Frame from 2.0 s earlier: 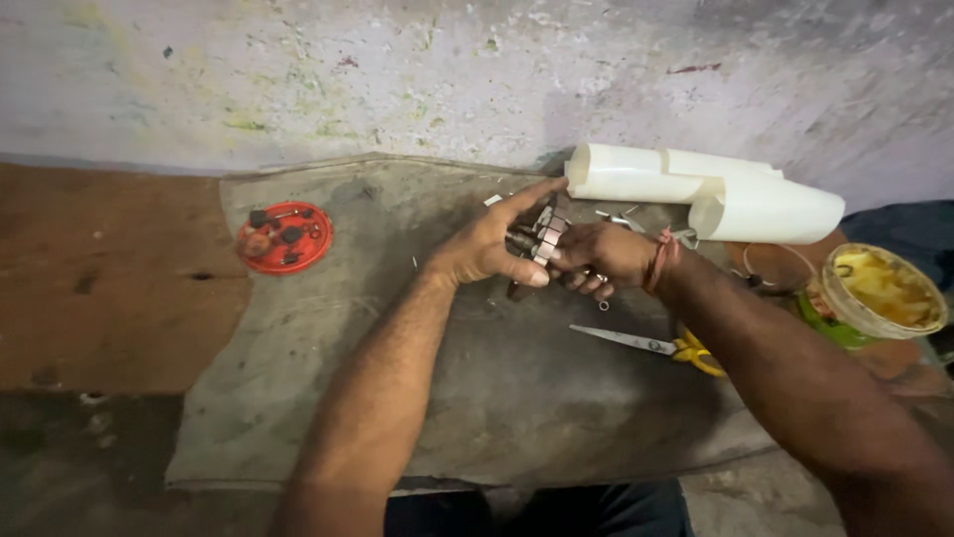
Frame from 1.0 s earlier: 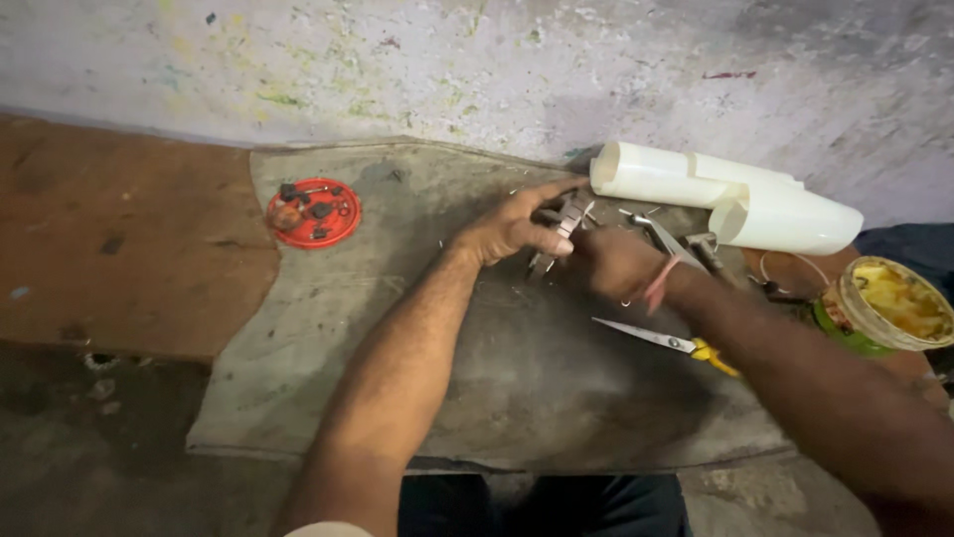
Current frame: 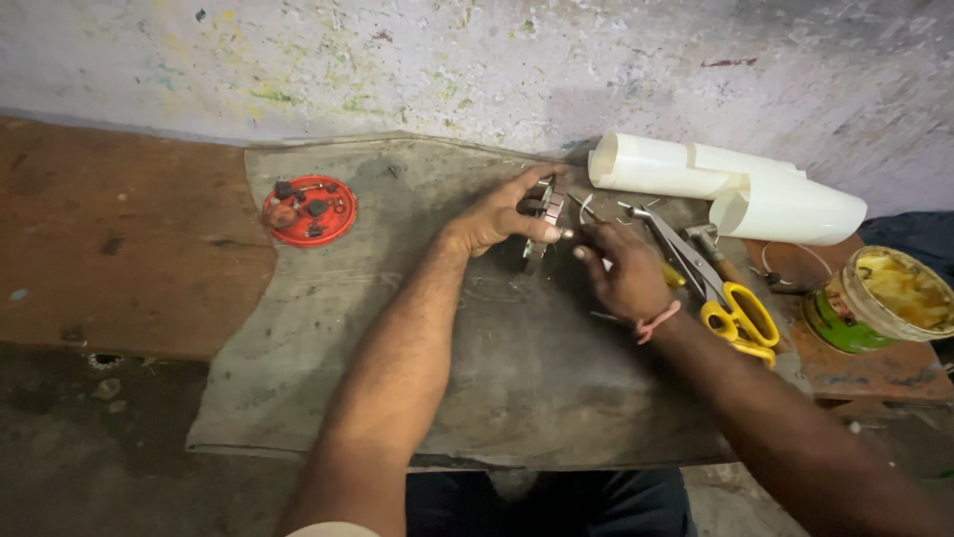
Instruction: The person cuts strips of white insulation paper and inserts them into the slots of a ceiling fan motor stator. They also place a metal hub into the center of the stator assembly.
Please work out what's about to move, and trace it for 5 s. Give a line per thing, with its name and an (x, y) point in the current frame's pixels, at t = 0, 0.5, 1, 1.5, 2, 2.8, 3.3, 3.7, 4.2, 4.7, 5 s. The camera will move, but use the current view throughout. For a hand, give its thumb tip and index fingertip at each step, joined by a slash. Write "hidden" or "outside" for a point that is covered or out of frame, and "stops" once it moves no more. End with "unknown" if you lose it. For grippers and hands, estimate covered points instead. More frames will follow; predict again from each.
ceiling fan motor stator with shaft: (543, 221) (539, 236) (524, 244) (525, 242) (527, 239) (522, 246) (526, 241) (525, 246) stops
left hand: (551, 237)/(564, 167) (557, 210)/(565, 170) (561, 210)/(563, 177) (561, 207)/(560, 171) (559, 204)/(564, 175) (556, 211)/(564, 178) (559, 209)/(565, 182) (558, 217)/(567, 185) (556, 217)/(564, 188) (552, 208)/(560, 183) (553, 220)/(563, 188)
right hand: (580, 251)/(585, 228) (562, 262)/(563, 223) (559, 234)/(552, 241) (554, 232)/(549, 249) (551, 230)/(559, 226) (559, 221)/(556, 234) (556, 235)/(555, 236) (549, 259)/(558, 247) (551, 238)/(557, 245) (552, 230)/(550, 252) (546, 261)/(554, 250)

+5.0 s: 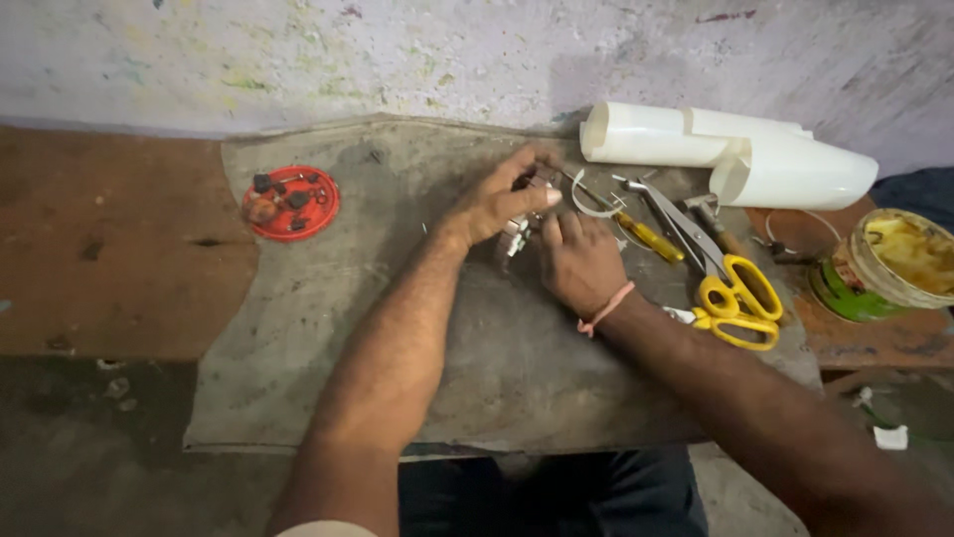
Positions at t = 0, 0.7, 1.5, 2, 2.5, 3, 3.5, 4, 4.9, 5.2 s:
ceiling fan motor stator with shaft: (519, 230) (522, 234) (517, 224) (519, 229) (520, 231) (519, 235) (515, 235) (521, 230) (510, 211) (515, 208)
left hand: (548, 196)/(560, 161) (552, 192)/(553, 151) (545, 190)/(554, 161) (549, 191)/(555, 153) (550, 195)/(562, 163) (548, 198)/(557, 160) (546, 191)/(556, 152) (551, 193)/(559, 160) (520, 157)/(528, 148) (522, 160)/(528, 151)
right hand: (544, 239)/(552, 228) (550, 254)/(554, 227) (540, 214)/(546, 220) (544, 240)/(552, 225) (548, 249)/(555, 231) (545, 208)/(547, 212) (547, 204)/(540, 211) (553, 231)/(541, 212) (450, 514)/(425, 492) (475, 515)/(456, 483)

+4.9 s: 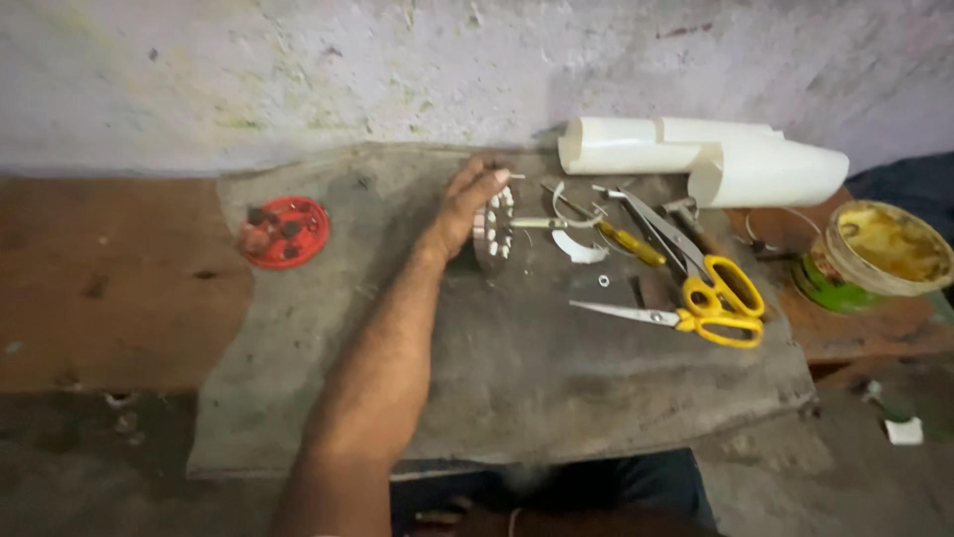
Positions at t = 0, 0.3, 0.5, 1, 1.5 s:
yellow-handled scissors: (677, 319) (677, 319) (677, 319) (712, 329) (715, 299)
left hand: (498, 175)/(507, 166) (501, 178)/(507, 169) (500, 172)/(510, 164) (475, 175)/(491, 156) (472, 161)/(473, 163)
right hand: (453, 531)/(428, 511) (477, 531)/(457, 499) outside/(517, 496) (624, 318)/(625, 289) (627, 291)/(611, 264)

